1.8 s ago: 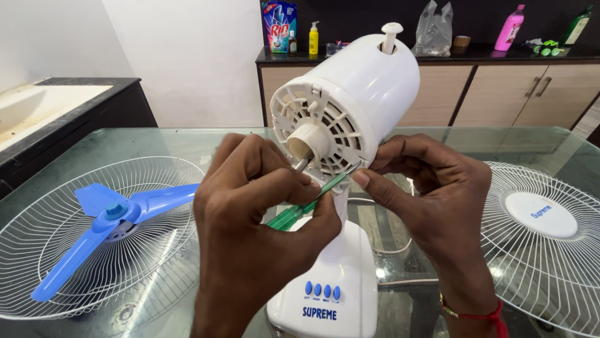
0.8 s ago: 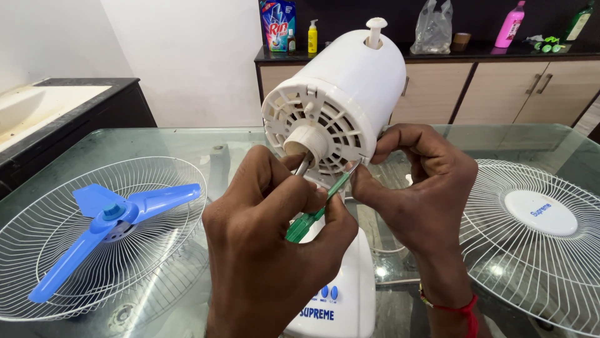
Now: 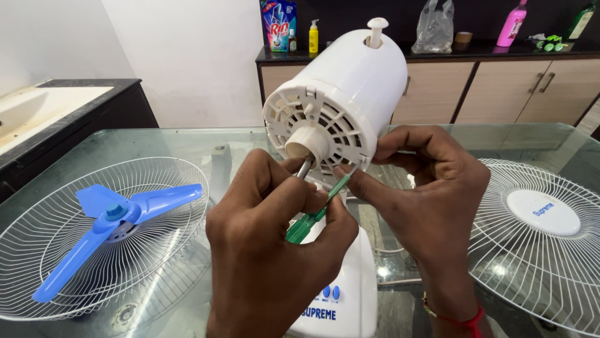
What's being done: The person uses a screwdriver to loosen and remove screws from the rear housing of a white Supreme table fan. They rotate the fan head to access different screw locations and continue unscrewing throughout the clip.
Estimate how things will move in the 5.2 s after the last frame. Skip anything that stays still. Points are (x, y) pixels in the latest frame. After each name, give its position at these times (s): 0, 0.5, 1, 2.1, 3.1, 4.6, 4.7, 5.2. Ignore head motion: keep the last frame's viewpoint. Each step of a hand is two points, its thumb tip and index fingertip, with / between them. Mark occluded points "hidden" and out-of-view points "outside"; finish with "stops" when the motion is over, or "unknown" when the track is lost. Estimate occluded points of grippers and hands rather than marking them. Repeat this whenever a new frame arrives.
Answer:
green-handled screwdriver: (321, 207) (317, 208) (322, 208) (324, 206) (335, 208) (301, 211) (309, 214) (348, 245)
white table fan motor head: (336, 103) (338, 103) (336, 101) (333, 101) (330, 104) (347, 109) (343, 109) (341, 106)
left hand: (334, 205)/(314, 208) (331, 203)/(310, 202) (336, 203)/(316, 208) (338, 201)/(319, 208) (347, 201)/(327, 210) (320, 206)/(301, 207) (331, 211)/(309, 210) (372, 247)/(354, 241)
right hand: (349, 167)/(380, 142) (345, 164)/(378, 143) (342, 157)/(375, 146) (342, 156)/(381, 136) (354, 157)/(385, 135) (391, 154)/(414, 141) (402, 149)/(421, 148) (377, 185)/(393, 159)

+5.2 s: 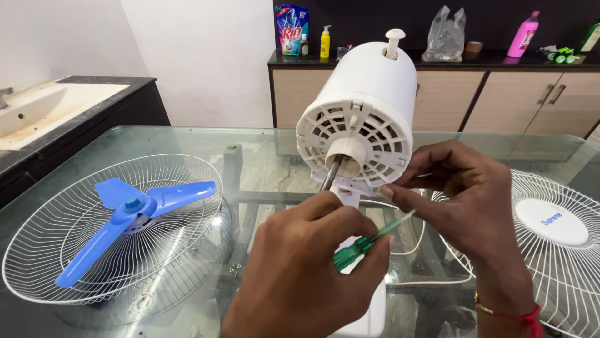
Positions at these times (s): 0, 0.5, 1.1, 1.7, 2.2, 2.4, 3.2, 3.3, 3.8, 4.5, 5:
green-handled screwdriver: (365, 244) (349, 230) (340, 225) (344, 221) (338, 218) (328, 223) (321, 207) (321, 208) (325, 211) (338, 210) (339, 212)
left hand: (387, 247)/(370, 241) (357, 236)/(335, 248) (348, 233)/(327, 241) (353, 227)/(345, 221) (350, 216)/(330, 228) (340, 226)/(321, 233) (337, 211)/(304, 220) (339, 210)/(309, 216) (341, 214)/(327, 197) (352, 213)/(338, 202) (356, 216)/(338, 212)
right hand: (391, 190)/(407, 166) (390, 197)/(391, 175) (388, 202)/(390, 181) (386, 204)/(388, 179) (371, 197)/(379, 167) (368, 201)/(377, 173) (371, 204)/(380, 168) (370, 203)/(380, 167) (370, 201)/(382, 166) (370, 201)/(380, 160) (368, 196)/(378, 159)

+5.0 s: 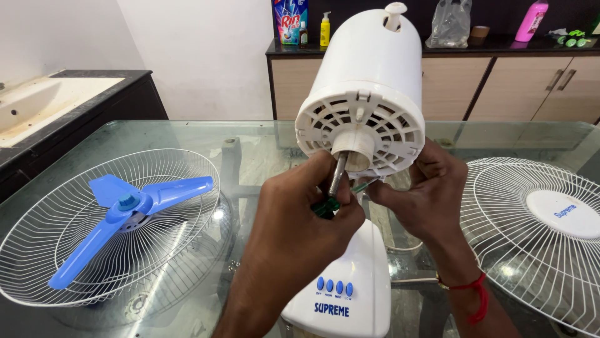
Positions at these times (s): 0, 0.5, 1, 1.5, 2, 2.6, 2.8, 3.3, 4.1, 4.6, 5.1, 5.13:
green-handled screwdriver: (337, 199) (330, 198) (330, 198) (329, 199) (330, 195) (334, 196) (335, 196) (333, 195) (341, 196) (345, 197) (305, 197) (301, 197)
white table fan motor head: (362, 95) (358, 99) (350, 99) (350, 98) (354, 95) (356, 94) (355, 93) (358, 94) (356, 90) (357, 92) (361, 95) (362, 95)
left hand: (355, 203)/(336, 199) (350, 202)/(320, 201) (347, 203)/(325, 206) (346, 200)/(324, 205) (347, 196)/(320, 201) (354, 200)/(332, 202) (354, 201)/(334, 201) (355, 202)/(331, 203) (358, 197)/(338, 199) (360, 200)/(341, 204) (324, 199)/(299, 202) (319, 198)/(296, 200)
right hand: (367, 183)/(378, 145) (369, 186)/(380, 148) (364, 183)/(374, 145) (369, 181)/(381, 146) (367, 181)/(379, 141) (369, 179)/(375, 147) (366, 175)/(372, 145) (370, 182)/(378, 143) (366, 172)/(373, 141) (367, 173)/(374, 140) (385, 176)/(391, 149) (387, 173)/(392, 148)

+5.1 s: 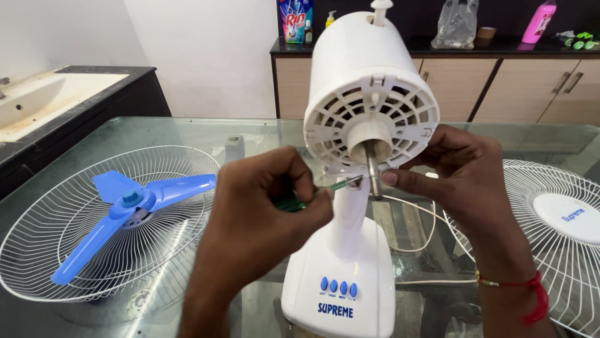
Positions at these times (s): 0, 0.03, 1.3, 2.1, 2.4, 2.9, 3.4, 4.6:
green-handled screwdriver: (309, 197) (305, 197) (339, 216) (440, 211) (443, 210) (431, 229) (434, 211) (404, 216)
white table fan motor head: (368, 94) (369, 94) (329, 104) (331, 102) (338, 100) (330, 110) (326, 110) (336, 103)
left hand: (328, 200)/(303, 202) (324, 199)/(300, 200) (357, 221)/(342, 215) (358, 180)/(338, 187) (355, 177)/(333, 176) (332, 186)/(323, 177) (349, 186)/(330, 177) (349, 182)/(319, 165)
right hand: (391, 177)/(397, 149) (393, 174)/(398, 148) (367, 219)/(370, 203) (398, 179)/(415, 170) (397, 185)/(407, 179) (401, 206)/(400, 200) (415, 196)/(410, 182) (377, 200)/(401, 200)

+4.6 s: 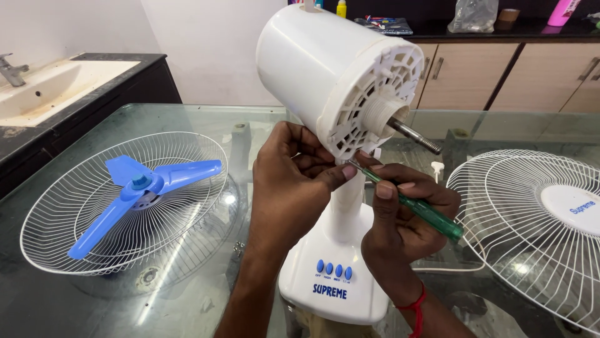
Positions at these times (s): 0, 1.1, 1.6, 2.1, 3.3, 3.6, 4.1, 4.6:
green-handled screwdriver: (409, 202) (418, 187) (401, 196) (400, 196) (398, 200) (394, 195) (397, 197) (388, 200)
white table fan motor head: (341, 82) (331, 84) (338, 82) (343, 82) (351, 80) (358, 78) stops
left hand: (353, 166)/(322, 148) (353, 171)/(327, 169) (343, 172)/(325, 159) (350, 169)/(328, 149) (340, 169)/(327, 152) (340, 165)/(321, 152) (337, 167)/(322, 152) (346, 165)/(321, 155)
right hand: (381, 185)/(406, 186) (390, 169)/(461, 173) (361, 184)/(420, 198) (364, 182)/(421, 196) (363, 185)/(415, 210) (362, 181)/(413, 207) (370, 186)/(420, 206) (362, 194)/(384, 188)

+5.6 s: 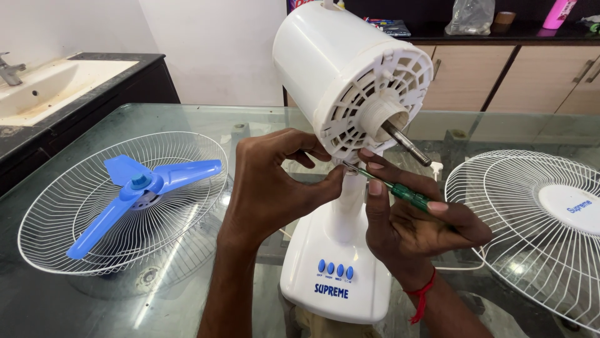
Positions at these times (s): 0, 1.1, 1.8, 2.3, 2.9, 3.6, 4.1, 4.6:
green-handled screwdriver: (401, 192) (398, 195) (390, 195) (397, 190) (401, 192) (437, 200) (420, 200) (388, 189)
left hand: (340, 171)/(329, 147) (341, 170)/(328, 151) (341, 168)/(323, 154) (341, 170)/(325, 155) (340, 168)/(326, 156) (341, 155)/(318, 133) (334, 147)/(312, 123) (324, 139)/(307, 118)
right hand: (371, 183)/(425, 198) (368, 184)/(418, 204) (359, 185)/(381, 173) (367, 182)/(421, 197) (370, 184)/(416, 194) (396, 178)/(473, 187) (380, 175)/(453, 211) (347, 164)/(436, 193)

